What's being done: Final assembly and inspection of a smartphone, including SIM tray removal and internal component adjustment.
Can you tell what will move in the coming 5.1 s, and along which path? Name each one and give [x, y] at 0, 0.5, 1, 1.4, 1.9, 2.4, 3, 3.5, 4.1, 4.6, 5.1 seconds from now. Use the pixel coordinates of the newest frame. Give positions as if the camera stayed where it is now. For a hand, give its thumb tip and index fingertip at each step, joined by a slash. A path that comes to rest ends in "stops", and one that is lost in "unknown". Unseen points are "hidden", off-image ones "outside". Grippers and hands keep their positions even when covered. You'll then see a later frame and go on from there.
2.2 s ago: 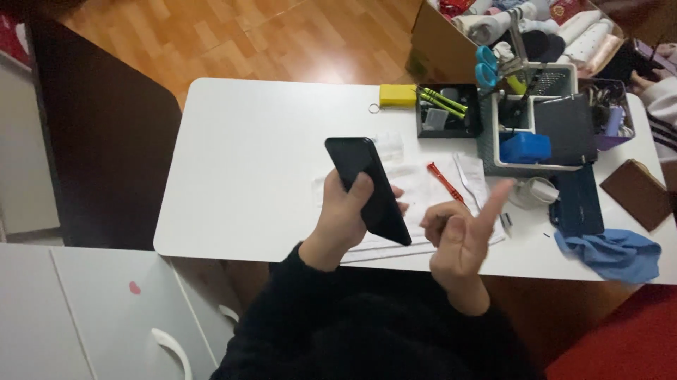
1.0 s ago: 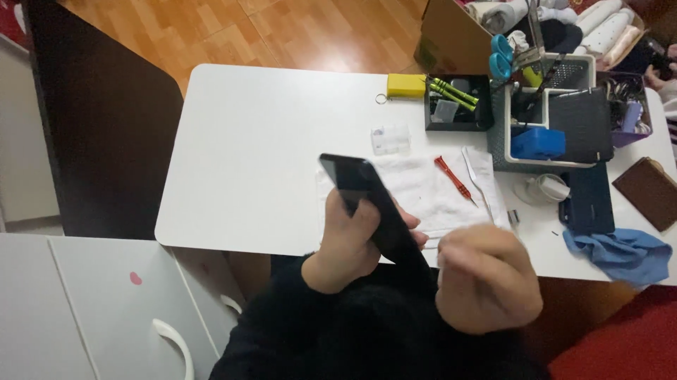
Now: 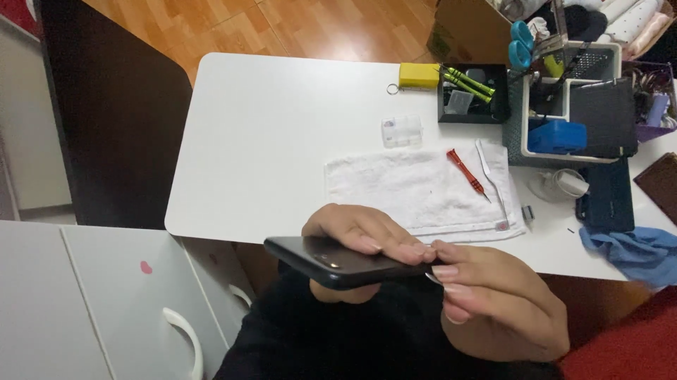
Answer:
black smartphone: [349, 262] [361, 219] [384, 166] [382, 162] [381, 161] [388, 163] [402, 190] [403, 193] [404, 192] [411, 187] [409, 188]
thin metal pry tool: [435, 279] [439, 212] [441, 178] [437, 177] [434, 178] [449, 176] hidden hidden hidden [442, 188] [442, 188]
black SIM tray: hidden hidden hidden hidden hidden hidden hidden hidden hidden [466, 176] [423, 165]
left hand: [371, 288]/[375, 249] [395, 229]/[386, 213] [404, 158]/[388, 170] [399, 151]/[387, 162] [397, 150]/[385, 159] [398, 148]/[393, 158] [387, 195]/[388, 196] [385, 198]/[388, 197] [388, 197]/[390, 196] stops
right hand: [444, 302]/[449, 289] [437, 227]/[435, 231] [416, 169]/[416, 176] [410, 173]/[412, 179] [410, 173]/[412, 179] [427, 178]/[437, 165] [418, 187]/[420, 187] [433, 189]/[426, 188] [420, 187]/[420, 191] [468, 167]/[467, 163] [452, 178]/[440, 167]

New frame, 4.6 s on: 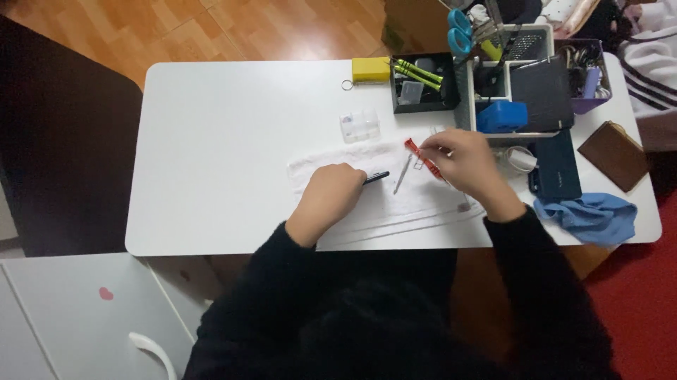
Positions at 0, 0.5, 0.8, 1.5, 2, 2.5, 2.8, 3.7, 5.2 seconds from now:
black smartphone: [372, 178] [371, 180] [370, 180] [363, 178] [365, 178] [362, 181] [361, 181] [363, 182] [342, 184]
thin metal pry tool: [402, 174] [402, 174] [398, 181] [395, 178] [388, 176] [381, 173] [384, 160] [403, 146] [376, 169]
black SIM tray: [420, 161] [381, 156] stops
left hand: [350, 189]/[352, 188] [353, 188]/[354, 186] [370, 193]/[362, 180] [365, 186]/[369, 174] [363, 186]/[367, 176] [362, 189]/[370, 180] [364, 188]/[369, 178] [363, 189]/[369, 179] [351, 195]/[357, 179]
right hand: [423, 153]/[421, 149] [410, 165]/[397, 156] [409, 174]/[401, 165] [386, 178]/[389, 181] [383, 175]/[385, 182] [380, 177]/[376, 182] [375, 165]/[372, 165] [394, 153]/[385, 135] [361, 171]/[365, 172]

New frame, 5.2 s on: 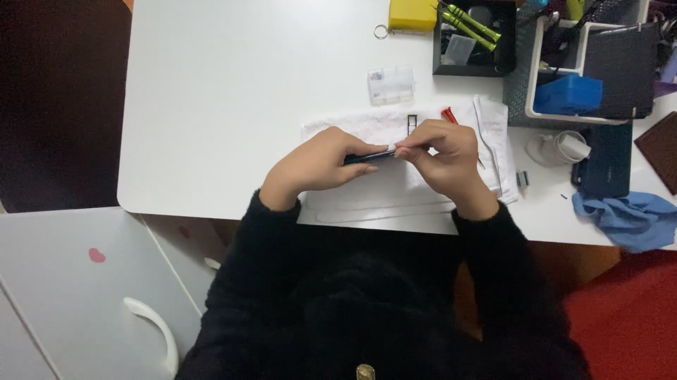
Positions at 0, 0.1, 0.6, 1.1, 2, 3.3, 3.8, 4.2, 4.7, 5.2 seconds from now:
black smartphone: [368, 156] [367, 156] [367, 158] [363, 157] [353, 159] [343, 156] [350, 156] [352, 157] [351, 159] [346, 159]
thin metal pry tool: [414, 146] [411, 145] [410, 143] [406, 138] [378, 155] [345, 147] [338, 155] [334, 159] [332, 158] [370, 139]
left hand: [377, 172]/[386, 152] [378, 171]/[386, 152] [375, 181]/[383, 151] [372, 181]/[378, 150] [370, 184]/[353, 178] [348, 166]/[336, 176] [343, 164]/[329, 179] [338, 166]/[324, 181] [335, 164]/[324, 180] [343, 167]/[348, 154]
right hand: [393, 144]/[398, 146] [390, 145]/[396, 147] [383, 144]/[392, 149] [370, 145]/[383, 147] [357, 155]/[366, 160] [325, 153]/[331, 154] [323, 156]/[323, 160] [314, 159]/[321, 166] [317, 155]/[323, 167] [351, 146]/[358, 151]

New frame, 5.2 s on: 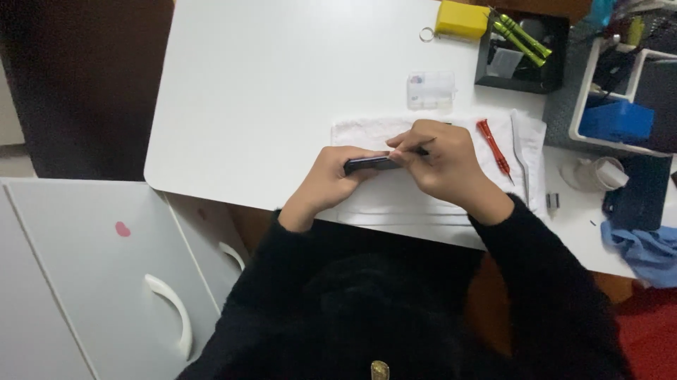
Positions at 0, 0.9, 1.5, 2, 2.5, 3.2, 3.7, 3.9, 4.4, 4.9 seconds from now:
black smartphone: [384, 161] [398, 162] [401, 164] [405, 168] [399, 177] [408, 183] [410, 183] [411, 185] [412, 192] [422, 196]
thin metal pry tool: [416, 146] [450, 145] [481, 138] [466, 146] [486, 158] stops
left hand: [380, 169]/[387, 158] [381, 171]/[391, 157] [384, 173]/[394, 158] [383, 175]/[400, 161] [402, 183]/[413, 171] [402, 180]/[436, 147] [426, 199]/[451, 152] [426, 199]/[450, 155] [423, 200]/[455, 155] [435, 204]/[455, 156]
right hand: [392, 149]/[400, 155] [422, 151]/[428, 157] [460, 134]/[465, 139] [469, 155]/[478, 168] [434, 188]/[423, 179] [428, 190]/[417, 180] [432, 189]/[425, 179] [429, 190]/[429, 172] [431, 195]/[430, 179] [440, 196]/[435, 182]

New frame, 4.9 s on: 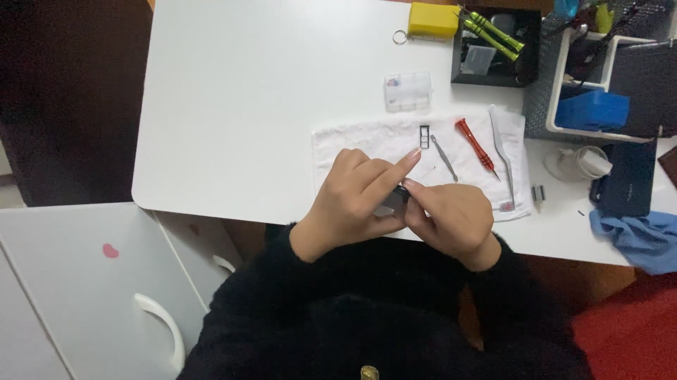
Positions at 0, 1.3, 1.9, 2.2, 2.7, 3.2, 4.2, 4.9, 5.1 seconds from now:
black smartphone: [396, 197] [409, 220] [409, 215] [413, 217] [418, 214] [400, 199] [393, 180] [388, 185] [388, 187]
left hand: [409, 204]/[419, 157] [436, 225]/[412, 195] [436, 222]/[411, 190] [438, 222]/[417, 193] [441, 214]/[424, 195] [423, 193]/[427, 186] [416, 185]/[425, 172] [412, 220]/[399, 183] [416, 215]/[392, 183]
right hand: [416, 196]/[407, 183] [439, 236]/[416, 217] [436, 233]/[415, 215] [434, 228]/[417, 213] [444, 215]/[424, 198] [430, 202]/[427, 195] [430, 207]/[422, 191] [419, 211]/[409, 190] [413, 210]/[403, 190]

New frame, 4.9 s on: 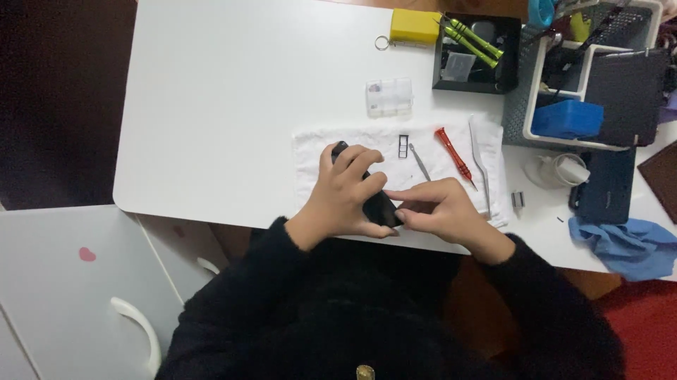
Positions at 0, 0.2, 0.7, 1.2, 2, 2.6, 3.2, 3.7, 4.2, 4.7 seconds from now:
black smartphone: [369, 190] [368, 191] [365, 196] [363, 199] [348, 179] [345, 176] [349, 179] [359, 184] [363, 178] [363, 176]
thin metal pry tool: [420, 164] [420, 164] [420, 164] [420, 164] [401, 188] [379, 201] [377, 201] [388, 201] [397, 201] [396, 197]
left hand: [393, 224]/[378, 188] [396, 220]/[371, 188] [394, 219]/[363, 189] [390, 221]/[361, 189] [381, 197]/[337, 170] [377, 199]/[335, 167] [384, 204]/[341, 172] [392, 206]/[351, 181] [392, 195]/[354, 180] [394, 194]/[352, 176]
right hand: [399, 216]/[390, 195] [393, 215]/[383, 195] [394, 227]/[384, 210] [389, 225]/[383, 215] [398, 198]/[394, 188] [391, 204]/[375, 194] [401, 204]/[376, 194] [395, 200]/[384, 190] [403, 198]/[392, 186] [402, 196]/[393, 182]

